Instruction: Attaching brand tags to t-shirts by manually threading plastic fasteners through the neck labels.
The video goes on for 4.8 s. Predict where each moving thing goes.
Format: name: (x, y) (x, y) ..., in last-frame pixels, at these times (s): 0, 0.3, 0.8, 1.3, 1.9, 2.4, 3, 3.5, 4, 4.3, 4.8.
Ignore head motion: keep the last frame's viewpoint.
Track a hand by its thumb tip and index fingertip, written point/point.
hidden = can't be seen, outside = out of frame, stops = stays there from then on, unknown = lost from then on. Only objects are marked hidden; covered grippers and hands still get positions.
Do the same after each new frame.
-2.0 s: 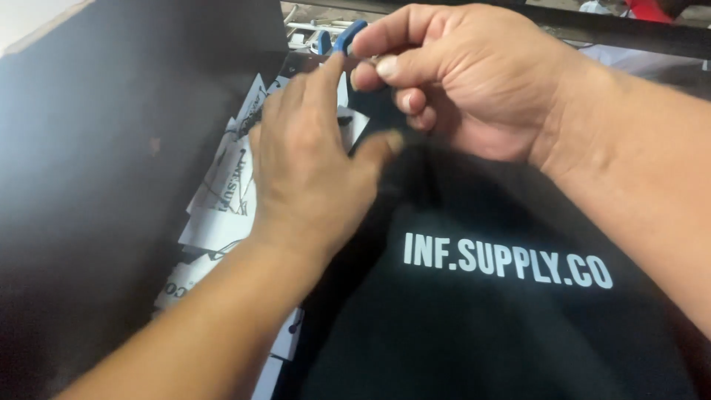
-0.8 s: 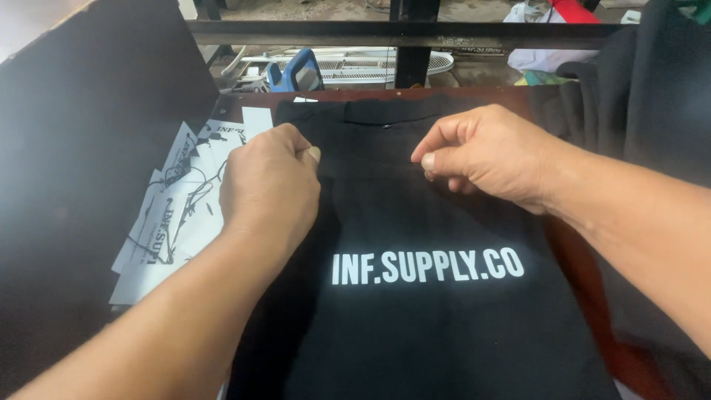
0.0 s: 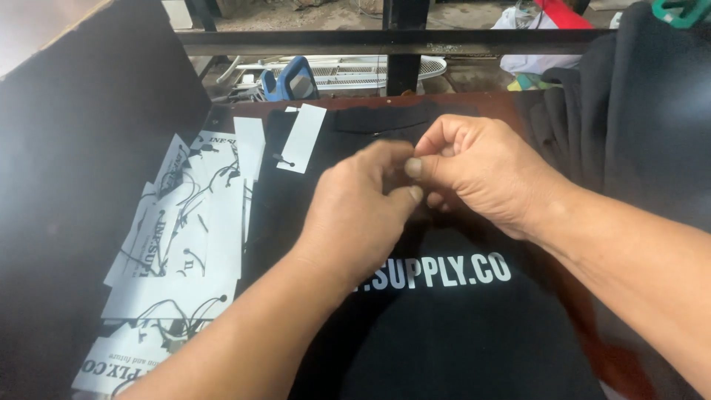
thin black string fastener: (409, 173) hidden hidden hidden (342, 159) (352, 168) (359, 174) (360, 159) (381, 134) (380, 131) (388, 116)
left hand: (410, 189)/(411, 155) (349, 174)/(350, 183) (299, 156)/(304, 163) (294, 125)/(299, 141) (326, 162)/(336, 181) (349, 166)/(347, 151) (354, 182)/(354, 188) (343, 152)/(350, 161) (363, 129)/(363, 138) (366, 132)/(365, 142) (373, 133)/(378, 139)
right hand: (402, 167)/(417, 164) (410, 167)/(409, 139) (405, 185)/(407, 151) (386, 162)/(381, 137) (349, 155)/(345, 161) (348, 171)/(352, 148) (357, 167)/(352, 139) (374, 149)/(370, 134) (392, 134)/(390, 129) (391, 126)/(394, 130) (393, 110)/(400, 123)

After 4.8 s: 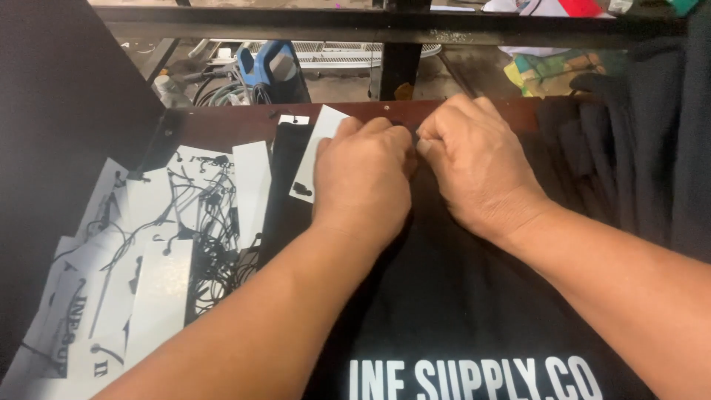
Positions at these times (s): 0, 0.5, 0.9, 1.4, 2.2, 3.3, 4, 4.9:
thin black string fastener: (417, 144) (420, 159) (419, 154) (416, 150) (406, 147) (414, 144) (419, 148) (413, 142)
left hand: (394, 163)/(401, 171) (391, 164)/(405, 160) (395, 152)/(401, 157) (397, 140)/(395, 152) (390, 138)/(391, 148) (406, 156)/(398, 166) (405, 150)/(402, 165) (385, 133)/(383, 144)
right hand: (425, 139)/(433, 155) (430, 164)/(429, 150) (430, 159)/(428, 163) (426, 154)/(425, 160) (413, 150)/(412, 151) (423, 134)/(418, 141) (426, 151)/(423, 153) (431, 145)/(426, 154)

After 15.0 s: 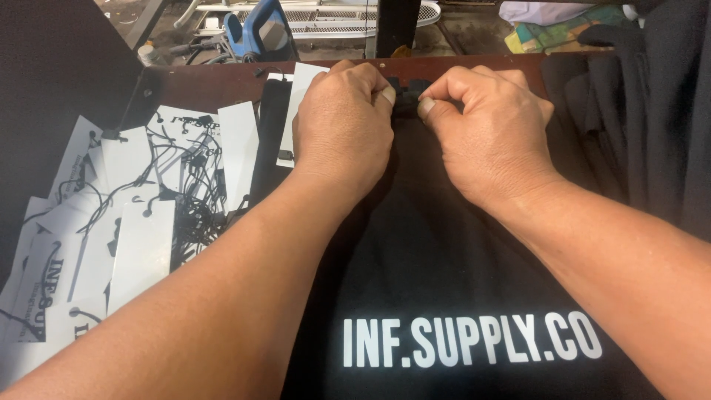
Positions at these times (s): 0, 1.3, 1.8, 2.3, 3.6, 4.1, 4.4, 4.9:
white rectangular hang tag: (292, 112) (309, 102) (299, 99) (298, 102) (257, 116) (295, 146) (306, 147) (287, 171)
thin black string fastener: (409, 101) hidden hidden hidden (412, 106) (410, 108) (397, 115) (400, 112)
left hand: (385, 91)/(387, 105) (396, 87)/(398, 91) (383, 86)/(384, 96) (393, 82)/(384, 101) (396, 68)/(362, 67) (246, 47)/(249, 14) (275, 160)/(303, 118) (355, 184)/(268, 196)
right hand: (428, 102)/(423, 118) outside unknown

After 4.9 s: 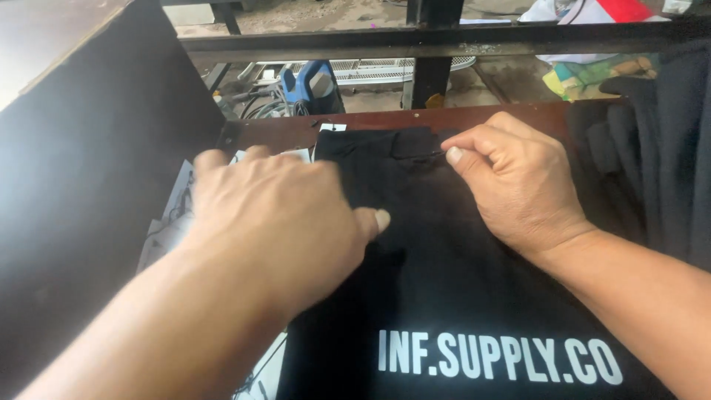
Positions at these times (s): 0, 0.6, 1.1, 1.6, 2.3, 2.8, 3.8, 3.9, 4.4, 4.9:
white rectangular hang tag: (327, 209) (296, 245) stops
left hand: (389, 212)/(319, 220) (435, 167)/(428, 179) (415, 168)/(420, 174) (428, 166)/(426, 176) (432, 157)/(425, 178) (434, 158)/(429, 176) (405, 147)/(406, 162) (408, 148)/(408, 163) (419, 161)/(416, 172) (421, 157)/(422, 168)
right hand: (456, 150)/(447, 148) (442, 160)/(440, 161) (441, 163)/(438, 161) (444, 155)/(441, 163) (448, 154)/(444, 160) (445, 155)/(442, 158) (457, 155)/(458, 146) (457, 161)/(452, 157) stops

